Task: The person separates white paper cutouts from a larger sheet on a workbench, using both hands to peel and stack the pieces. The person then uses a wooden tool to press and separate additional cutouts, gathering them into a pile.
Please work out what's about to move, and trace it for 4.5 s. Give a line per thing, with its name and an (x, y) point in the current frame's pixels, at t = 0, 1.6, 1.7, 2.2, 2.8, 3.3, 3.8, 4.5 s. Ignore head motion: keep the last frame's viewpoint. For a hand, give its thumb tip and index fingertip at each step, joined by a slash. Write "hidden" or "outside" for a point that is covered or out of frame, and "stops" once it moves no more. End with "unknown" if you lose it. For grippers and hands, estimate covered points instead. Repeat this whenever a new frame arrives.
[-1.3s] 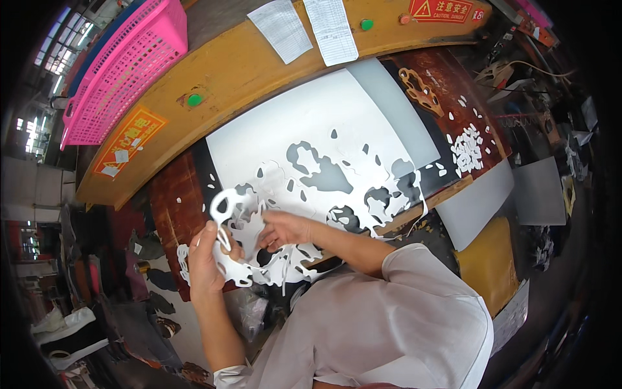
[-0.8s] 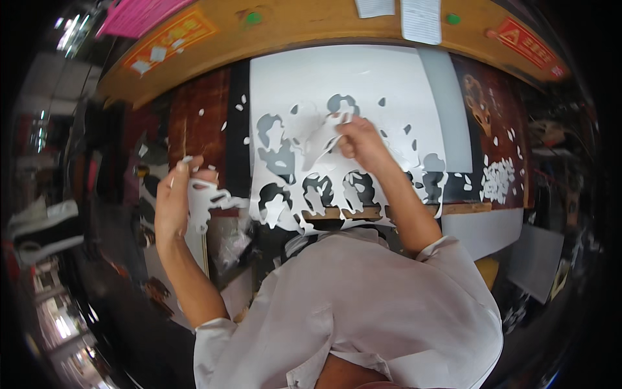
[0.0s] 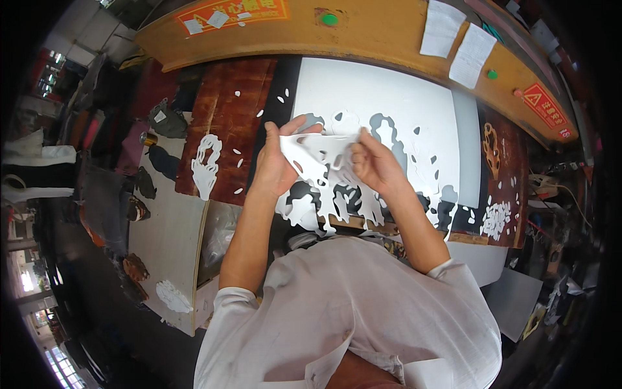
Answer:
white paper cutout: (316, 156) (248, 124) (250, 127) (254, 159) (249, 171) (251, 191) (198, 165) (206, 163)
left hand: (267, 121)/(306, 117) (244, 110)/(261, 97) (239, 105)/(260, 86) (226, 129)/(242, 105) (215, 145)/(226, 130) (229, 189)/(237, 186) (205, 195)/(196, 181) (264, 177)/(259, 168)
right hand: (366, 129)/(361, 139) (292, 118)/(293, 94) (285, 141)/(277, 126) (300, 172)/(289, 166) (303, 165)/(287, 156) (289, 176)/(283, 172) (221, 138)/(208, 137) (315, 179)/(308, 167)

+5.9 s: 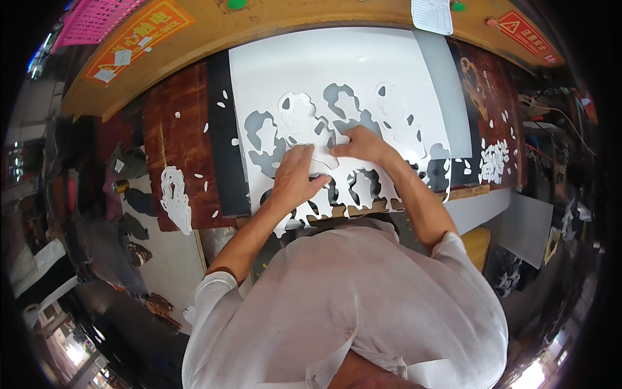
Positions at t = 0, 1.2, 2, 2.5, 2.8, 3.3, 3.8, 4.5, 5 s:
white paper cutout: (305, 126) (228, 98) (289, 133) (266, 160) (249, 155) (290, 154) (294, 158) (326, 152) hidden
left hand: (324, 177)/(310, 145) (208, 99)/(230, 101) (293, 141)/(297, 136) (249, 173)/(253, 161) (228, 166)/(235, 154) (265, 158)/(269, 145) (292, 180)/(292, 174) (312, 169)/(317, 160) (367, 133)/(377, 118)
right hand: (335, 154)/(342, 145) (337, 124)/(336, 116) (310, 150)/(315, 145) (331, 139)/(326, 126) (292, 140)/(289, 135) (312, 156)/(304, 147) (311, 150)/(308, 141) (362, 160)/(357, 167) (418, 153)/(421, 153)

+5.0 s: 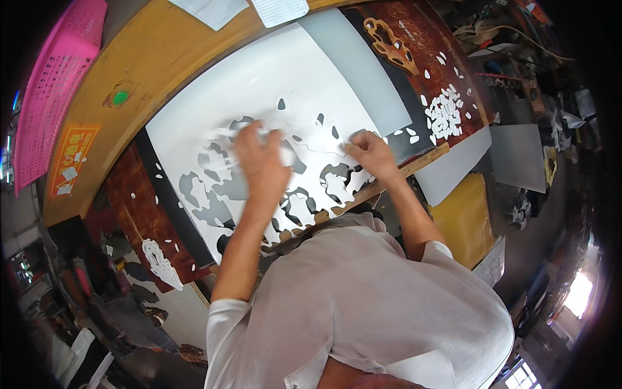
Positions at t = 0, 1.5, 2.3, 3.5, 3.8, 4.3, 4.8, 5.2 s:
white paper cutout: (316, 136) (229, 135) (276, 138) (281, 152) (282, 157) (283, 149) (282, 146) (285, 153)
left hand: (276, 156)/(279, 137) (185, 117)/(213, 107) (257, 136)/(262, 136) (251, 126)/(271, 125) (245, 125)/(263, 116) (277, 150)/(281, 150) (275, 151)/(278, 148) (270, 155)/(273, 149)
right hand: (347, 146)/(354, 142) (323, 131)/(317, 120) (281, 162)/(281, 144) (272, 125)/(268, 122) (269, 128)/(266, 131) (280, 122)/(278, 118) (284, 138)/(277, 128) (282, 143)/(272, 134)

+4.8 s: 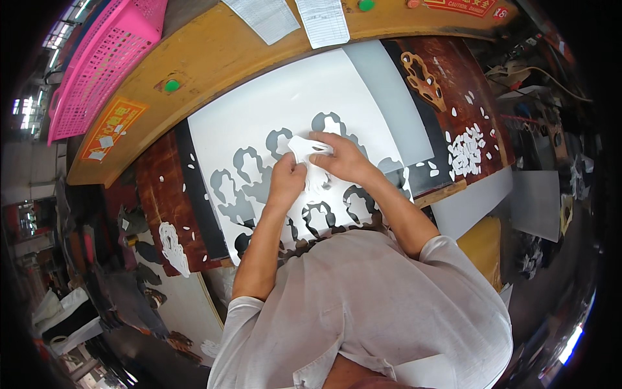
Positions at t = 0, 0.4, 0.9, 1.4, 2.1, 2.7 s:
white paper cutout: (311, 160) (313, 168) (312, 166) (314, 126) (195, 174) (200, 210)
left hand: (304, 164)/(307, 161) (299, 166)/(302, 162) (298, 163)/(300, 161) (245, 164)/(251, 171) (179, 172)/(195, 154) (185, 210)/(195, 194)
right hand: (314, 153)/(310, 142) (312, 157)/(304, 147) (316, 154)/(308, 144) (322, 117)/(316, 111) (306, 170)/(318, 168) (245, 173)/(241, 165)

